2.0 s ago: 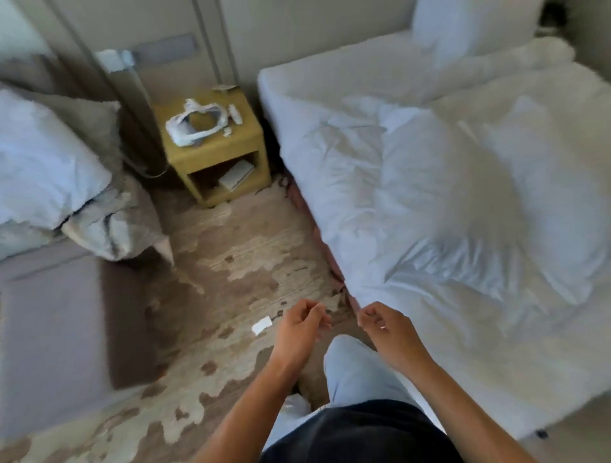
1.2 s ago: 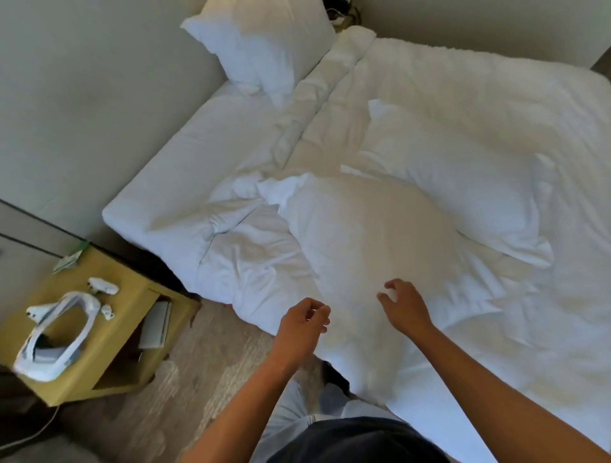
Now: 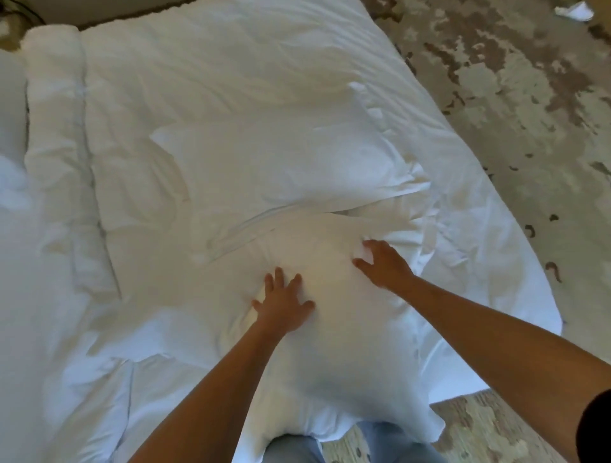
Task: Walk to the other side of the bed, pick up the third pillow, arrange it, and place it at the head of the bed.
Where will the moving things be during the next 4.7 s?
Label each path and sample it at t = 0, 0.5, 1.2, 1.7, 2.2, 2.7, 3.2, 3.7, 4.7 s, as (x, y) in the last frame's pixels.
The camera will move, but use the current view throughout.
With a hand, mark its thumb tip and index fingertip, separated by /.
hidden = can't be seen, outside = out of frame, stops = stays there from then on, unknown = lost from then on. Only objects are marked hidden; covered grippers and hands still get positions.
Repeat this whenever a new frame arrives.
large white pillow: (320, 315) (326, 306) (324, 316) (281, 384) (222, 462) (299, 396) (317, 366) (349, 365) (282, 419)
left hand: (312, 302)/(298, 274) (335, 294)/(300, 275) (332, 296)/(291, 273) (303, 342)/(283, 296) (218, 407)/(205, 282) (303, 417)/(316, 349) (328, 369)/(322, 319) (329, 319)/(331, 289) (121, 369)/(124, 393)
right hand: (354, 260)/(366, 242) (352, 222)/(364, 216) (355, 240)/(365, 236) (328, 347)/(343, 327) (242, 417)/(249, 386) (369, 429)/(394, 397) (351, 323)/(372, 305) (419, 353)/(411, 351) (338, 360)/(324, 328)

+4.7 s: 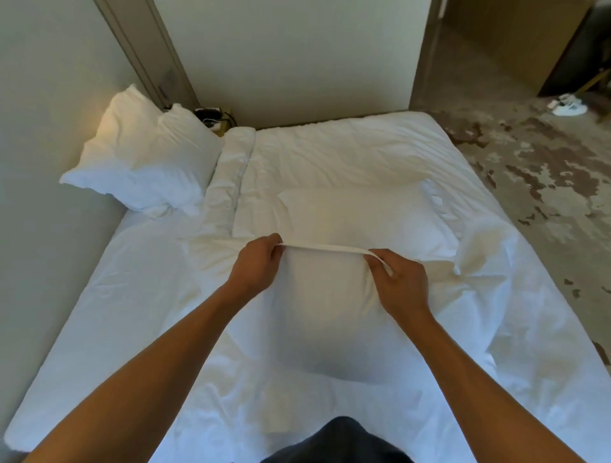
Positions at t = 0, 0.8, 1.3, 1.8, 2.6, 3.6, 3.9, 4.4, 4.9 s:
large white pillow: (334, 305) (174, 330) (172, 328) (158, 314) (129, 314) (27, 310) (47, 309) (45, 310) (62, 314)
left hand: (277, 247)/(275, 257) (116, 314)/(121, 319) (113, 326)/(113, 325) (88, 297)/(86, 301) (14, 303)/(18, 314) outside outside outside outside
right hand: (372, 254)/(368, 251) (196, 279)/(202, 289) (191, 275)/(198, 281) (178, 247)/(184, 253) (141, 237)/(152, 244) (37, 242)/(46, 246) (69, 249)/(79, 241) (80, 238)/(87, 242) (106, 250)/(116, 252)

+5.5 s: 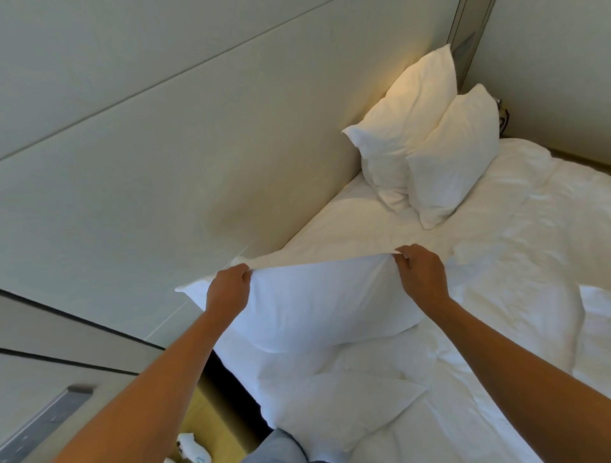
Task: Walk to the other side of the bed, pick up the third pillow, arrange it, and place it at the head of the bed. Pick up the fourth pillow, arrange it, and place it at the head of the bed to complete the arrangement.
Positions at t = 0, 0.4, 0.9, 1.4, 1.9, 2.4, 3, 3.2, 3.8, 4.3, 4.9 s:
large white pillow: (320, 298) (322, 285) (327, 283) (324, 263) (312, 249) (315, 251) (310, 236) stops
left hand: (244, 269)/(242, 284) (229, 230)/(234, 243) (252, 231)/(258, 242) (251, 214)/(254, 224) (231, 188)/(234, 200) (248, 200)/(242, 198) (262, 252)/(255, 238) (263, 252)/(258, 240) (367, 294)/(367, 282) (568, 421)/(556, 398) outside
right hand: (401, 252)/(400, 251) (383, 175)/(385, 179) (377, 178)/(380, 181) (360, 157)/(364, 159) (332, 132)/(336, 136) (309, 176)/(310, 157) (300, 235)/(302, 217) (302, 242)/(307, 224) (419, 344)/(437, 329) outside outside

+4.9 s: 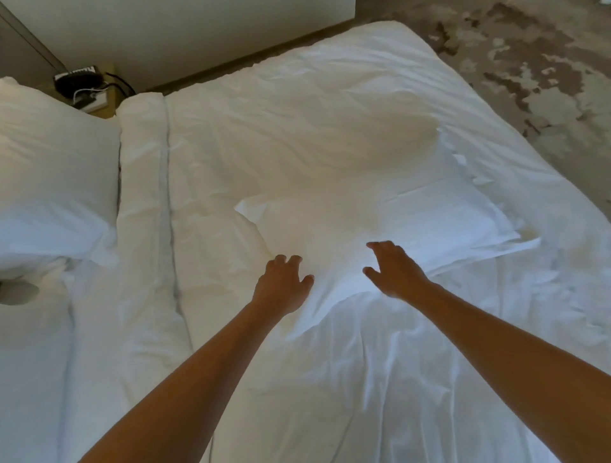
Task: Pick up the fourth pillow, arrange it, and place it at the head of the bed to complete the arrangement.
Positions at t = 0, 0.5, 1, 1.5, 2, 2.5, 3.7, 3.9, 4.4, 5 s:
smaller white pillow: (382, 220) (374, 223) (363, 227) (376, 244) (389, 264) (424, 296) outside outside outside outside
left hand: (310, 274)/(298, 256) (329, 225)/(318, 215) (324, 227)/(313, 215) (325, 234)/(306, 219) (339, 252)/(312, 240) (357, 341)/(340, 320) outside outside outside outside
right hand: (365, 267)/(370, 243) (333, 181)/(346, 168) (327, 184)/(343, 180) (345, 216)/(359, 220) (361, 270)/(374, 257) (386, 329)/(405, 281) outside outside outside (89, 429)/(95, 438)

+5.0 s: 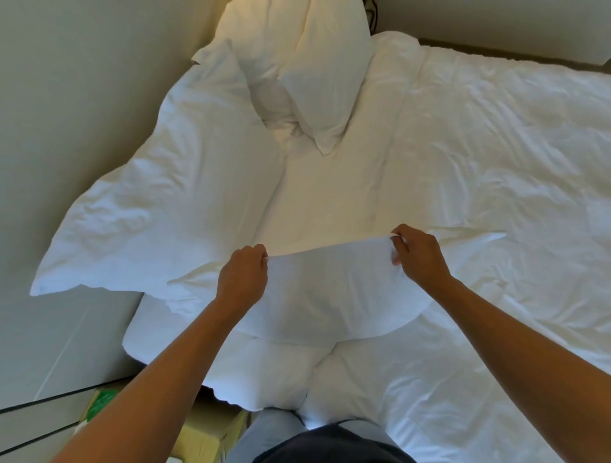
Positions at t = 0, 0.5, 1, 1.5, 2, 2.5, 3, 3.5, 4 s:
smaller white pillow: (329, 286) (342, 299) (300, 275) (281, 247) (260, 222) (272, 220) (240, 221) (251, 214) (243, 211)
left hand: (262, 253)/(260, 261) (261, 274)/(259, 284) (205, 277)/(212, 287) (197, 263)/(207, 271) (211, 252)/(218, 257) (230, 242)/(235, 242) (179, 232)/(186, 231) (213, 233)/(196, 222) (235, 269)/(240, 243)
right hand: (399, 237)/(395, 245) (401, 244)/(397, 251) (356, 187)/(352, 186) (311, 141)/(312, 142) (289, 150)/(290, 154) (306, 133)/(308, 136) (251, 129)/(254, 137) (279, 205)/(304, 184) (253, 211)/(286, 195)

